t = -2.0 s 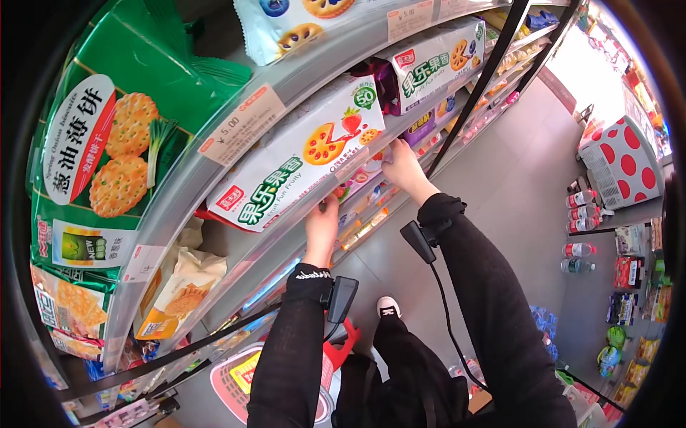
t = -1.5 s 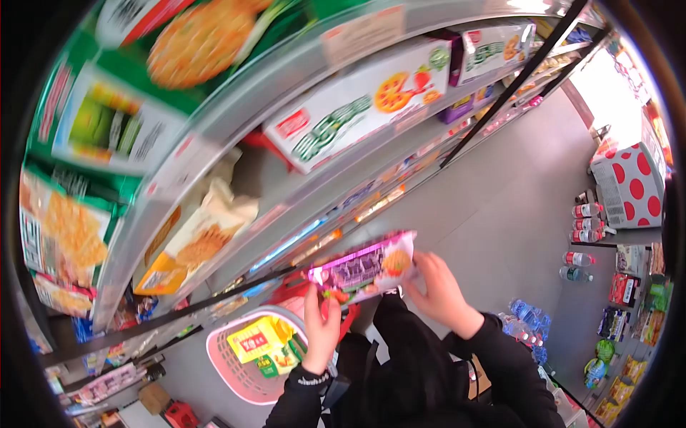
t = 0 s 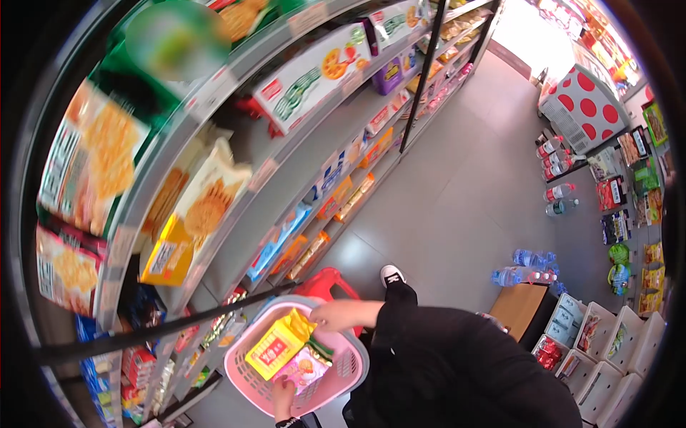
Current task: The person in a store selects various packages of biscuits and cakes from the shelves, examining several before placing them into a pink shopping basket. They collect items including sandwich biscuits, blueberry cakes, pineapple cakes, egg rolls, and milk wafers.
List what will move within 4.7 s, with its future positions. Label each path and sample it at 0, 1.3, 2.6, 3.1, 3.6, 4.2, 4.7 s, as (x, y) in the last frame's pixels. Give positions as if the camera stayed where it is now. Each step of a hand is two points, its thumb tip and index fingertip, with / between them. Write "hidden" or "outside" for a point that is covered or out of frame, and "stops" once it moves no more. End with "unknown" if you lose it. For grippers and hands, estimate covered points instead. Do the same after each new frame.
pink strawberry cake pack: hidden hidden (335, 254) (309, 367) (298, 375) (289, 381) (294, 371)
left hand: (286, 380)/(283, 376) (311, 109)/(311, 112) (305, 281)/(296, 269) (295, 395)/(285, 380) (279, 388)/(280, 385) (317, 378)/(311, 365) (349, 354)/(339, 342)
right hand: (320, 330)/(313, 324) (346, 93)/(346, 81) (383, 201)/(372, 203) (324, 351)/(319, 342) (314, 373)/(314, 367) (339, 356)/(331, 342) (375, 332)/(357, 313)

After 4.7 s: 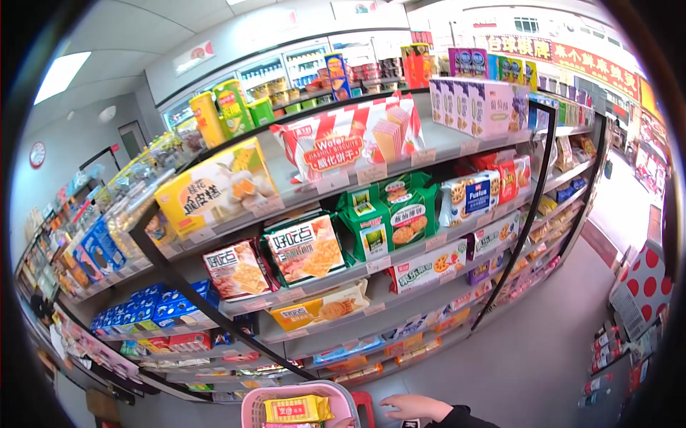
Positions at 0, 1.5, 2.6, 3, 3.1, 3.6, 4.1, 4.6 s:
purple blueberry cake pack: (486, 270) (486, 270) (486, 270) (487, 272) (487, 273) (488, 277) (503, 332) (456, 395)
left hand: outside/(353, 421) (406, 424)/(403, 413) (470, 310)/(464, 304) (471, 286)/(464, 288) (471, 282)/(465, 284) (480, 284)/(472, 285) (493, 339)/(486, 343) (434, 411)/(435, 411)
right hand: (384, 416)/(379, 404) (482, 415)/(477, 404) (508, 287)/(506, 276) (493, 268)/(494, 261) (493, 269)/(492, 261) (504, 269)/(505, 262) (518, 315)/(518, 315) (483, 380)/(487, 376)

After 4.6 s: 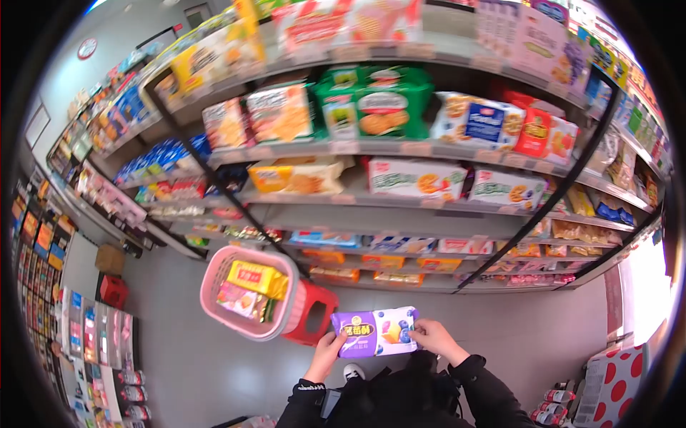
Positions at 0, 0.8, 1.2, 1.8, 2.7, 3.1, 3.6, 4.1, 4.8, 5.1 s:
purple blueberry cake pack: (375, 332) (266, 314) (249, 289) (238, 272) stops
left hand: (343, 332)/(349, 334) (243, 320)/(247, 322) (226, 293)/(232, 298) (219, 271)/(223, 273) (213, 305)/(218, 302) (268, 330)/(274, 325) (299, 339)/(304, 334) (293, 280)/(298, 277) (299, 249)/(296, 242) (303, 241)/(299, 238)
right hand: (409, 334)/(417, 334) (292, 315)/(297, 311) (271, 294)/(275, 287) (252, 284)/(254, 282) (262, 319)/(269, 314) (301, 359)/(306, 346) (361, 372)/(364, 362) (346, 313)/(349, 306) (345, 253)/(352, 244) (346, 246)/(353, 241)

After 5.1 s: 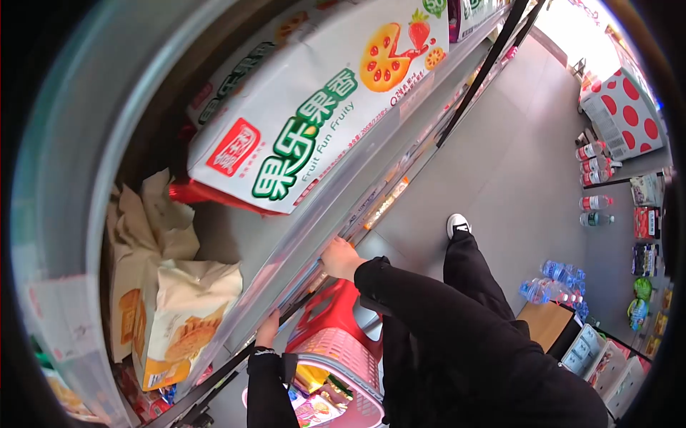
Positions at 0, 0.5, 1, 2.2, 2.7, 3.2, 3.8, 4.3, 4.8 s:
blue Garden milk wafer pack: (300, 284) (294, 292) (307, 295) (468, 205) (435, 83) (420, 72) (426, 83) (421, 82) (420, 81)
left hand: (278, 307)/(269, 305) (263, 311)/(262, 308) (277, 322)/(271, 316) (422, 262)/(415, 259) (420, 129)/(383, 121) (406, 109)/(369, 94) (420, 115)/(397, 104) (403, 102)/(388, 97) (446, 148)/(418, 126)
right hand: (322, 261)/(320, 246) (314, 256)/(309, 247) (329, 267)/(330, 253) (532, 180)/(520, 160) (498, 66)/(479, 46) (482, 59)/(470, 35) (492, 70)/(487, 44) (472, 57)/(467, 32) (483, 87)/(483, 60)

